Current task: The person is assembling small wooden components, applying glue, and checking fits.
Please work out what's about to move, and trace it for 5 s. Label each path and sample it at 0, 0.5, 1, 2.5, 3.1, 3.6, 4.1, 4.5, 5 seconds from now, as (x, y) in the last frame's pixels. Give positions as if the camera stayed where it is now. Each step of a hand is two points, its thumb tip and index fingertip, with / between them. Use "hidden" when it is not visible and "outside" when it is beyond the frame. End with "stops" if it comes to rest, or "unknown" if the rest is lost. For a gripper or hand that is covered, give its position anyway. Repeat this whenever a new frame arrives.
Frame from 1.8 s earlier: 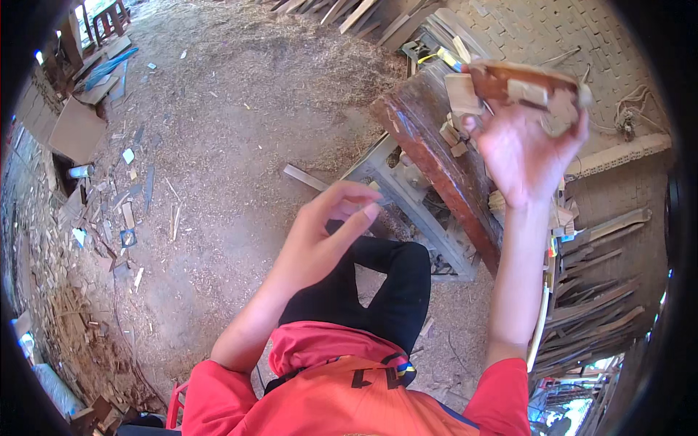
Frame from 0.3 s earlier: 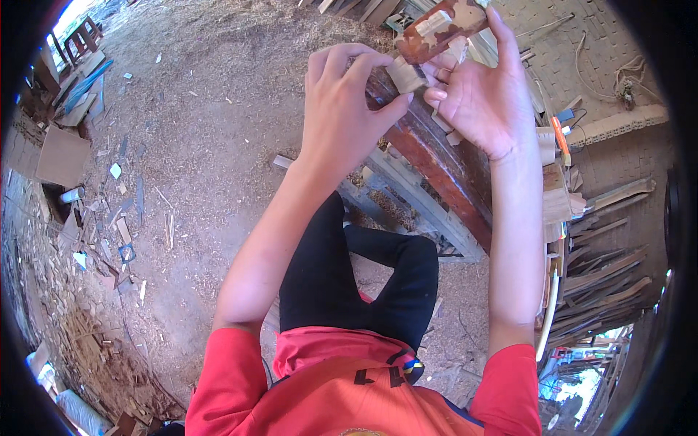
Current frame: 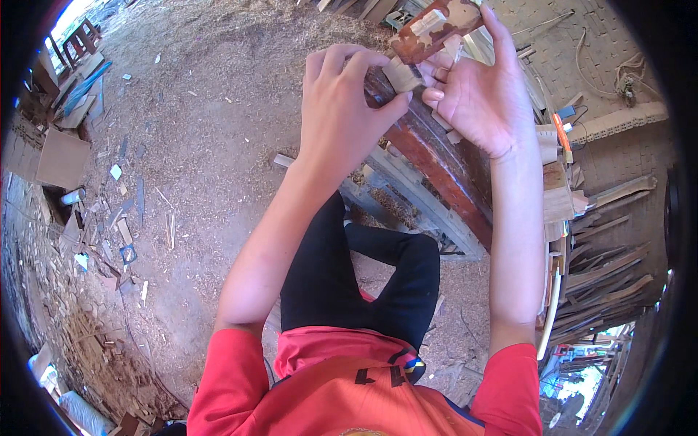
reddish-brown wooden piece with tenons and small end block: (434, 29) (426, 31) (423, 30) (502, 41) (609, 273) (586, 295) (566, 298) (563, 301) (563, 304)
left hand: (400, 95)/(389, 64) (404, 95)/(388, 66) (405, 96)/(388, 69) (468, 130)/(462, 83) (535, 238)/(554, 224) (541, 295)/(554, 291) (539, 306)/(551, 302) (536, 305)/(548, 302) (533, 306)/(546, 301)
right hand: (494, 10)/(415, 29) (485, 5)/(415, 30) (477, 1)/(420, 32) (502, 99)/(499, 102) (595, 297)/(593, 295) (569, 312)/(572, 307) (554, 314)/(556, 309) stops

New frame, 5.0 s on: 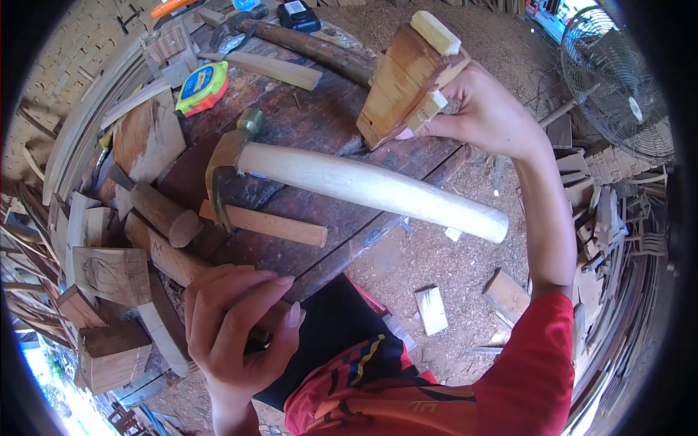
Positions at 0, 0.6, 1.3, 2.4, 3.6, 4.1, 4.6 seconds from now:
reddish-brown wooden piece with tenons and small end block: (408, 83) (405, 86) (368, 87) (354, 82) (407, 83) (398, 74) (424, 81)
left hand: (286, 310)/(283, 284) (287, 314)/(283, 288) (307, 304)/(310, 275) (305, 313)/(307, 285) (295, 315)/(298, 290) (291, 320)/(294, 296) (297, 318)/(301, 293)
right hand: (410, 130)/(405, 110) (410, 129)/(407, 112) (396, 139)/(390, 120) (394, 136)/(378, 113) (413, 130)/(421, 108) (419, 128)/(417, 105) (438, 126)/(432, 101)

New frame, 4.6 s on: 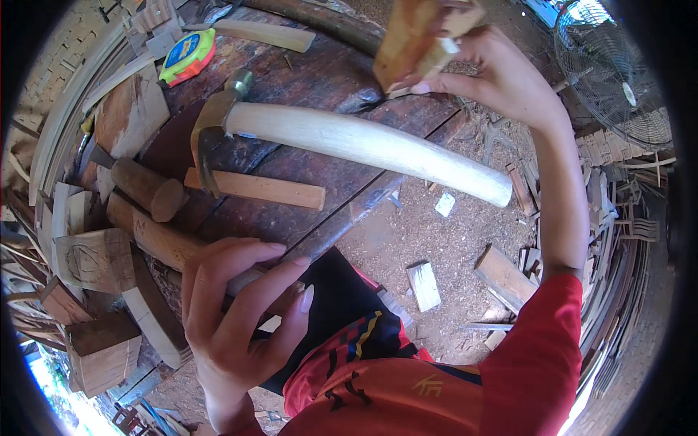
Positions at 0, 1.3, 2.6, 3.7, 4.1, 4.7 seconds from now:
reddish-brown wooden piece with tenons and small end block: (423, 41) (377, 26) (359, 24) (353, 29) stops
claw hammer with pale handle: (336, 136) (290, 165) (285, 166) (318, 185) stops
left hand: (294, 293)/(298, 264) (368, 231)/(367, 174) (381, 265)/(389, 186) (342, 317)/(383, 299) (322, 389)/(338, 383) outside
right hand: (435, 90)/(428, 65) (399, 101)/(385, 74) (392, 100)/(378, 74) (505, 156)/(512, 133) (534, 190)/(544, 168) (467, 343)/(475, 338)

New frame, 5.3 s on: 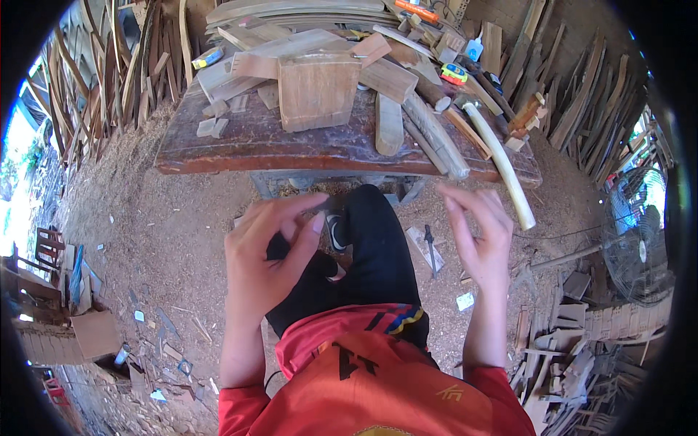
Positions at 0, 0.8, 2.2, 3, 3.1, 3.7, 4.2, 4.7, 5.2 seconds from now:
large wooden block with two angled arms: (317, 90) (332, 82) (329, 93) (325, 88) (327, 86) (316, 86) stops
thin wooden stick: (424, 145) (424, 145) (424, 145) (424, 145) (424, 145) (424, 145) (416, 138) (454, 116) (457, 167)
left hand: (314, 223)/(316, 197) (334, 90)/(329, 51) (338, 108)/(333, 63) (328, 96)/(329, 55) (328, 96)/(329, 56) (324, 80)/(329, 40) (308, 156)/(327, 129) (366, 182)/(374, 158) (370, 186)/(382, 161)
right hand: (450, 209)/(445, 190) (382, 86)/(375, 53) (381, 83)/(377, 82) (457, 83)/(451, 90) (475, 95)/(471, 106) (470, 131)/(463, 125) (424, 153)/(435, 140) (462, 126)/(466, 121) (450, 151)/(458, 145)

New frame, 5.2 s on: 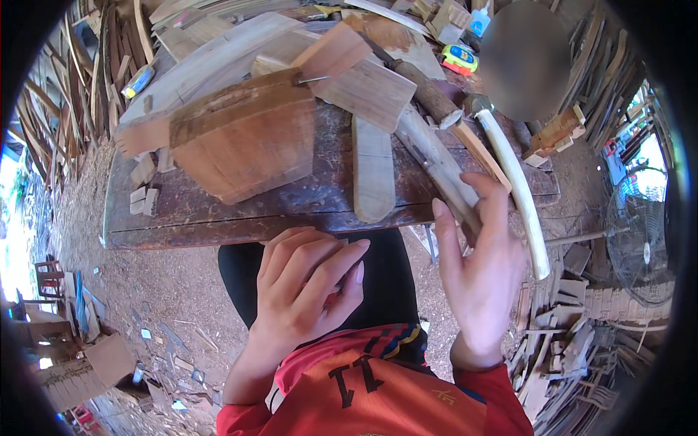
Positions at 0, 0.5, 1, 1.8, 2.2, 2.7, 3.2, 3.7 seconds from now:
thin wooden stick: (469, 231) (447, 211) (424, 192) stops
left hand: (350, 265)/(363, 243) (383, 251)/(389, 224) (230, 234)/(218, 223) (194, 142)/(181, 154) (193, 138)/(184, 142) (150, 157)/(147, 152) (234, 30)/(216, 31) (241, 39)/(220, 43)
right hand: (461, 206)/(474, 196) (431, 197)/(430, 160) (413, 195)/(425, 150) (398, 198)/(401, 154) (396, 208)/(396, 166) (424, 190)/(428, 144) (433, 145)/(451, 100) (458, 156)/(472, 114)

